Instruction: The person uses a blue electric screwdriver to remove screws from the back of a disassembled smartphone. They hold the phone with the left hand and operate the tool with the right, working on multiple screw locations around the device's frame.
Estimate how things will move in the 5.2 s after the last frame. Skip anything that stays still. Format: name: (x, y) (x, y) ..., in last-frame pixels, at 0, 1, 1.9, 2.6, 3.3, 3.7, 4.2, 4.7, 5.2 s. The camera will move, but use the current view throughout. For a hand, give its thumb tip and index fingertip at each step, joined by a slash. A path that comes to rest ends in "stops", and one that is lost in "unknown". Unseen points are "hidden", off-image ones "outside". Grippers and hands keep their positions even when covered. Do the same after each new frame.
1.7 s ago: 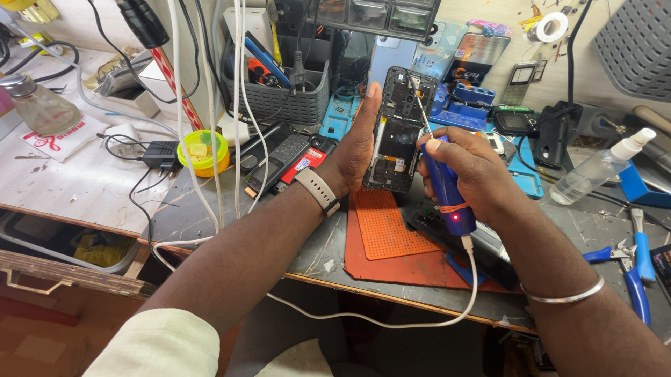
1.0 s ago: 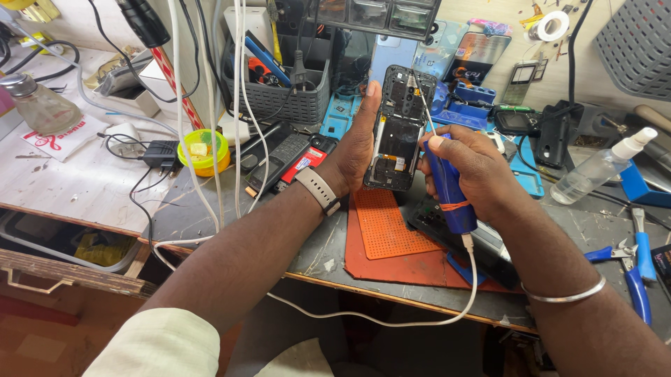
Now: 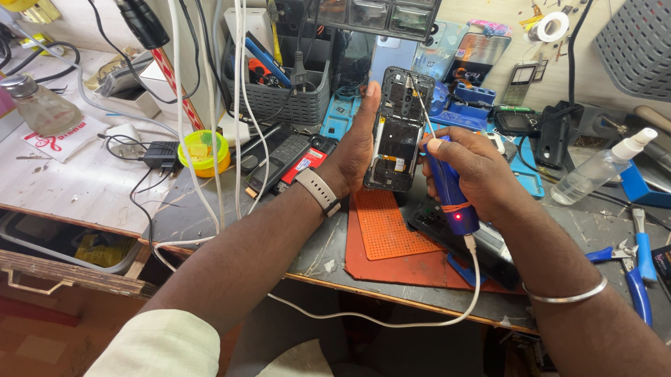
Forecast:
blue corded electric screwdriver: (448, 187) (448, 186) (448, 185) (448, 185) (449, 184) (447, 183) (457, 177) (452, 181) (451, 181)
left hand: (370, 84)/(421, 106) (389, 98)/(418, 126) (390, 98)/(414, 120) (387, 97)/(415, 118) (390, 96)/(416, 119) (390, 97)/(416, 119) (384, 93)/(409, 116) (393, 100)/(416, 122) (391, 98)/(416, 121)
right hand: (433, 144)/(421, 149) (435, 143)/(423, 149) (435, 141)/(425, 150) (437, 140)/(424, 148) (438, 138)/(425, 148) (440, 137)/(426, 147) (450, 130)/(440, 136) (442, 136)/(429, 142) (442, 136)/(428, 144)

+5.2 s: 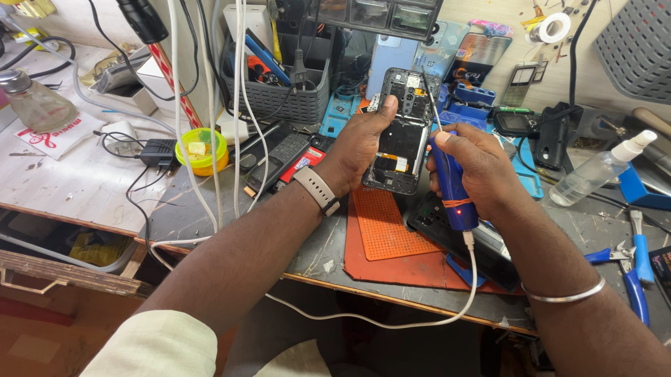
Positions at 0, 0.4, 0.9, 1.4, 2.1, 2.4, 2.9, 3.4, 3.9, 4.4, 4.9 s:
disassembled black smartphone frame: (399, 132) (400, 131) (401, 131) (398, 131) (399, 130) (399, 130) (399, 130) (399, 129) (399, 129) (399, 129) (383, 114)
left hand: (392, 98)/(416, 121) (391, 97)/(417, 118) (391, 96)/(419, 115) (387, 95)/(415, 115) (385, 96)/(412, 116) (385, 96)/(414, 116) (385, 94)/(415, 114) (385, 94)/(417, 118) (385, 94)/(415, 115) (385, 93)/(416, 114) (379, 83)/(388, 91)

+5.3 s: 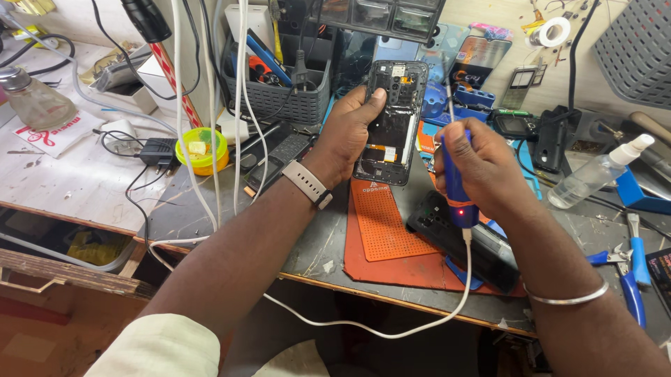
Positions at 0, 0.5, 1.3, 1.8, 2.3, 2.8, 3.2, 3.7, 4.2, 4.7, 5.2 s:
disassembled black smartphone frame: (390, 123) (389, 119) (394, 127) (398, 133) (397, 130) (405, 142) (403, 144) (403, 144) (403, 146) (402, 150) (394, 172)
blue corded electric screwdriver: (458, 178) (452, 188) (453, 185) (459, 180) (455, 184) (456, 185) (455, 190) (456, 188) (455, 189) (457, 191) (472, 171)
left hand: (383, 90)/(396, 95) (377, 86)/(393, 94) (384, 93)/(401, 96) (392, 97)/(409, 109) (399, 107)/(405, 106) (408, 125)/(411, 123) (410, 128)/(407, 128) (410, 126)/(409, 124) (409, 129)/(407, 128) (407, 133)/(407, 129) (406, 171)/(417, 155)
right hand: (453, 127)/(441, 143) (428, 143)/(428, 159) (437, 135)/(435, 156) (448, 126)/(443, 151) (445, 131)/(438, 154) (437, 133)/(436, 160) (430, 142)/(432, 163) (433, 139)/(432, 159) (430, 140)/(432, 161) (427, 144)/(433, 167) (446, 150)/(450, 131)

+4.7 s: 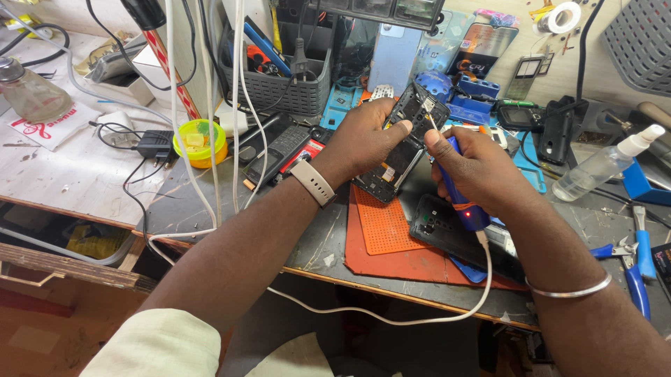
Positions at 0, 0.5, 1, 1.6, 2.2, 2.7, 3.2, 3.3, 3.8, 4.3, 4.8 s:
disassembled black smartphone frame: (402, 142) (394, 166) (407, 79) (348, 73) (354, 76) (371, 90) (374, 95) (374, 94) (375, 97) (379, 103) (379, 103)
blue corded electric screwdriver: (458, 184) (473, 164) (454, 163) (433, 184) (433, 191) (439, 185) stops
left hand: (407, 125)/(406, 121) (406, 164)/(417, 148) (397, 83)/(406, 76) (342, 49)/(344, 48) (346, 50)/(352, 44) (366, 61)/(376, 62) (370, 67)/(380, 68) (369, 66)/(379, 67) (373, 69)/(381, 67) (377, 74)/(387, 70) (379, 73)/(388, 72)
right hand: (427, 136)/(433, 159) (447, 143)/(451, 123) (438, 123)/(444, 122) (424, 140)/(406, 147) (406, 152)/(411, 171) (414, 144)/(417, 165) (415, 145)/(419, 163) (415, 145)/(421, 166) (416, 144)/(424, 165) stops

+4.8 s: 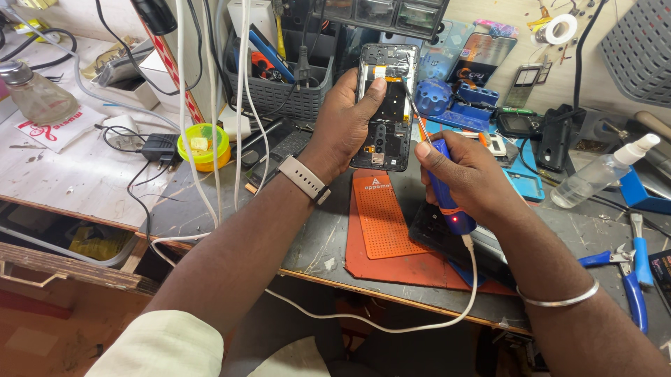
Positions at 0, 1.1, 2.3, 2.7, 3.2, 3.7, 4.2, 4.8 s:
disassembled black smartphone frame: (383, 108) (386, 109) (390, 113) (392, 115) (395, 117) (395, 119) (398, 119) (401, 127)
blue corded electric screwdriver: (446, 187) (445, 185) (448, 182) (449, 181) (450, 179) (451, 178) (453, 176) (458, 174)
left hand: (383, 79)/(392, 78) (386, 81)/(394, 81) (391, 86)/(398, 83) (393, 86)/(402, 79) (394, 90)/(403, 84) (396, 88)/(407, 83) (397, 92)/(407, 87) (407, 102)/(415, 98)
right hand: (422, 146)/(425, 165) (425, 143)/(422, 159) (428, 139)/(428, 157) (431, 136)/(429, 155) (434, 134)/(430, 151) (436, 132)/(432, 149) (440, 129)/(434, 143) (447, 125)/(442, 142)

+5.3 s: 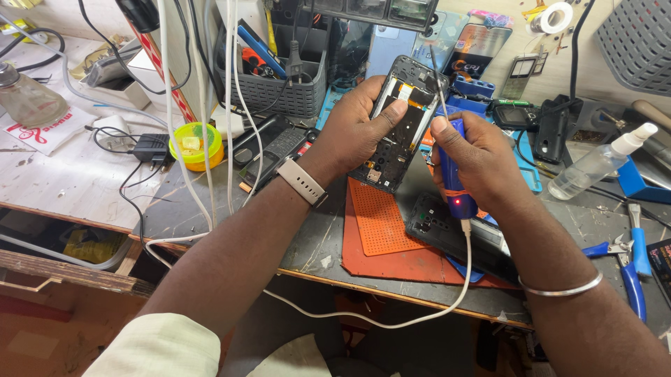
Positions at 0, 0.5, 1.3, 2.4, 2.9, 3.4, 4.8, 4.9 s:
disassembled black smartphone frame: (399, 124) (391, 113) (391, 116) (413, 111) (354, 75) (347, 68) (352, 72) (352, 73)
blue corded electric screwdriver: (453, 170) (479, 154) (459, 168) (490, 143) (450, 165) (437, 178) stops
left hand: (404, 102)/(411, 93) (393, 89)/(399, 80) (392, 91)/(399, 87) (355, 51)/(400, 81) (360, 68)/(365, 72) (358, 65)/(356, 52) (363, 72)/(359, 62) (364, 72)/(358, 62)
right hand: (439, 120)/(434, 138) (484, 96)/(466, 120) (446, 123)/(437, 137) (475, 114)/(481, 102) (448, 116)/(444, 119) (427, 130)/(416, 147) stops

